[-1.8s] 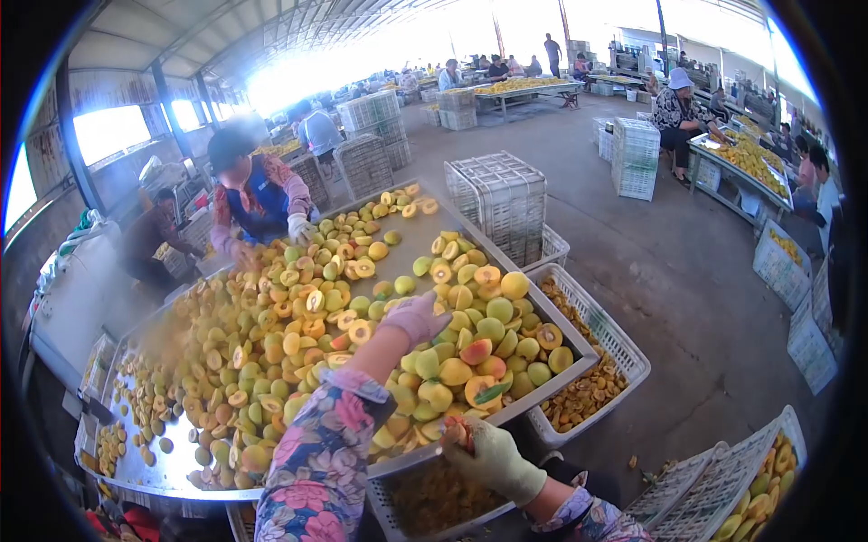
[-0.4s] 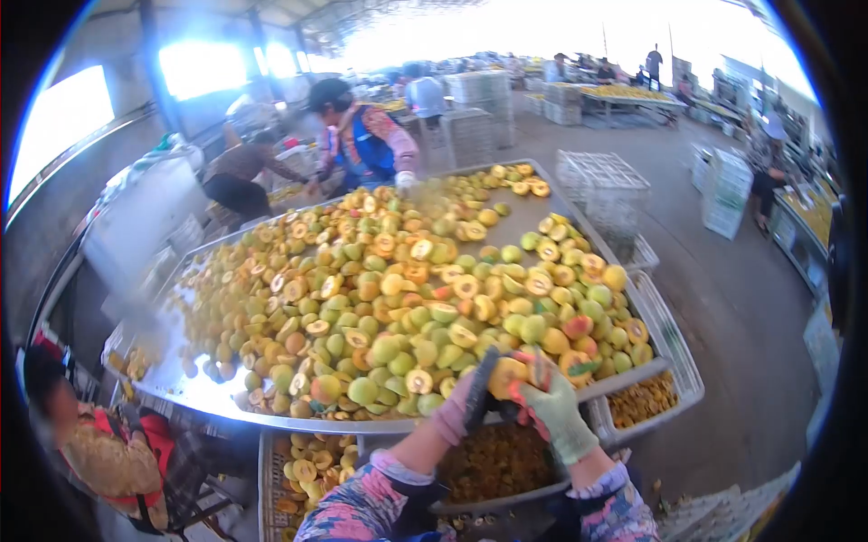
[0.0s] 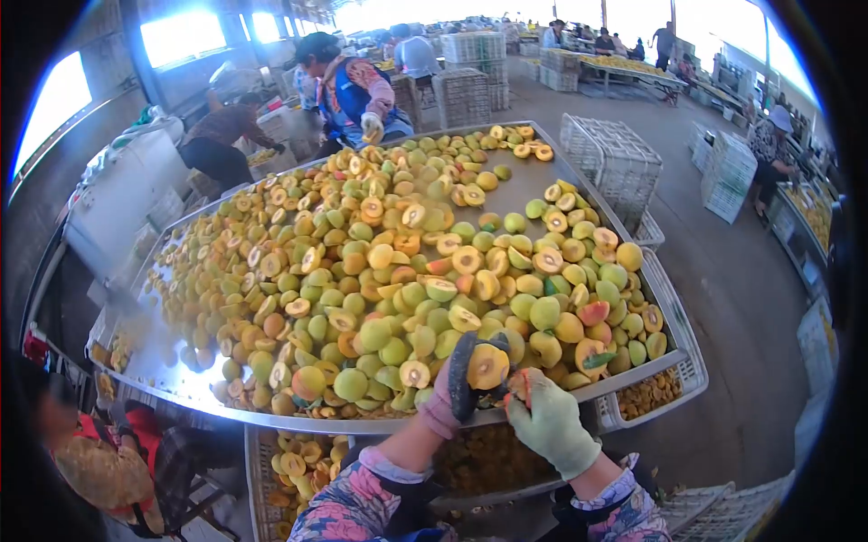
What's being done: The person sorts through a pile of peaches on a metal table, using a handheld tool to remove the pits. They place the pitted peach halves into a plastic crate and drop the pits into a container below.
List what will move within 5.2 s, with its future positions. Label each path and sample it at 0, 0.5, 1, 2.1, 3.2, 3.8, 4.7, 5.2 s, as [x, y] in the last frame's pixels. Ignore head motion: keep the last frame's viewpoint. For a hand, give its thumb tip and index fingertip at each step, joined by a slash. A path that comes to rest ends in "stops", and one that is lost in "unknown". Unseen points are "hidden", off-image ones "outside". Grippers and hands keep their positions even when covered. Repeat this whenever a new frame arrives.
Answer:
metal pitting tool: [525, 385] [509, 385] [502, 393] [499, 403] [512, 412] [501, 443] [646, 289] [620, 278]
yellow peach half: [487, 366] [493, 375] [492, 379] [499, 383] [505, 389] [486, 374] hidden hidden
peach pit: hidden hidden hidden hidden [504, 411] [485, 432] hidden hidden
left hand: [486, 361]/[491, 337] [499, 380]/[493, 353] [511, 376]/[505, 361] [514, 384]/[511, 364] [510, 367]/[521, 372] [490, 355]/[502, 349] [398, 447]/[389, 421] [541, 447]/[555, 425]
right hand: [511, 399]/[523, 379] [506, 401]/[519, 386] [496, 410]/[508, 395] [488, 417]/[495, 410] [497, 430]/[501, 437] [504, 453]/[510, 441] [637, 306]/[644, 309] [611, 253]/[631, 240]

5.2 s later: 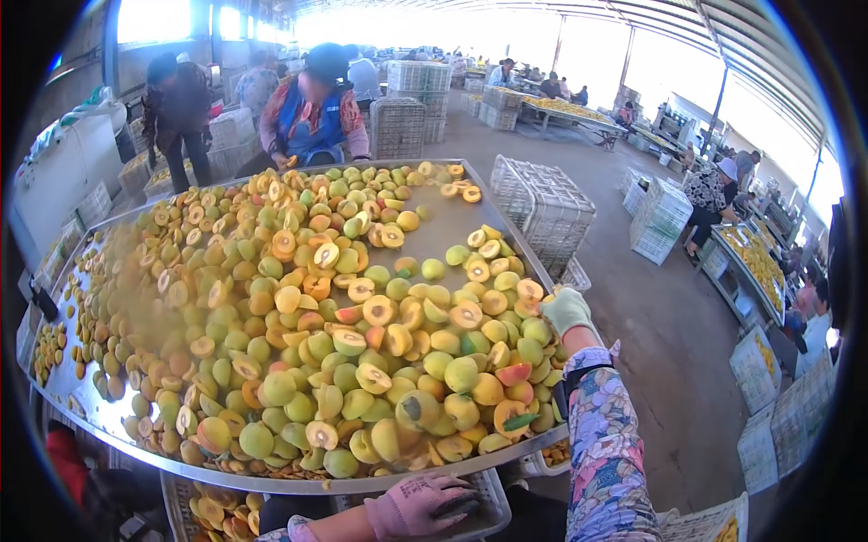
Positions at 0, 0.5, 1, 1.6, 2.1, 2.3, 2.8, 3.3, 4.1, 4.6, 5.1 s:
metal pitting tool: [546, 345] [510, 334] [394, 447] [388, 460] [395, 481] [395, 485] [407, 469] [412, 473] [417, 478] [422, 479] [425, 480]
yellow peach half: [549, 299] [491, 356] [358, 451] [376, 450] [396, 456] [386, 464] [389, 458] [404, 461] [415, 458] [419, 457] [423, 461]
left hand: [463, 513]/[477, 491] [424, 443]/[452, 431] [357, 451]/[369, 420] [388, 451]/[383, 431] [400, 453]/[393, 428] [389, 444]/[393, 421] [414, 466]/[404, 433] [428, 462]/[424, 438] [424, 446]/[421, 435] [421, 445]/[419, 434] [425, 445]/[429, 433]
right hand: [536, 307]/[558, 293] [486, 370]/[515, 327] [385, 478]/[398, 462] [388, 475]/[400, 461] [387, 503]/[394, 499] [383, 502]/[389, 501] [392, 483]/[400, 488] [400, 490]/[405, 491] [406, 494]/[410, 501] [404, 495]/[410, 501] [412, 497]/[417, 504]

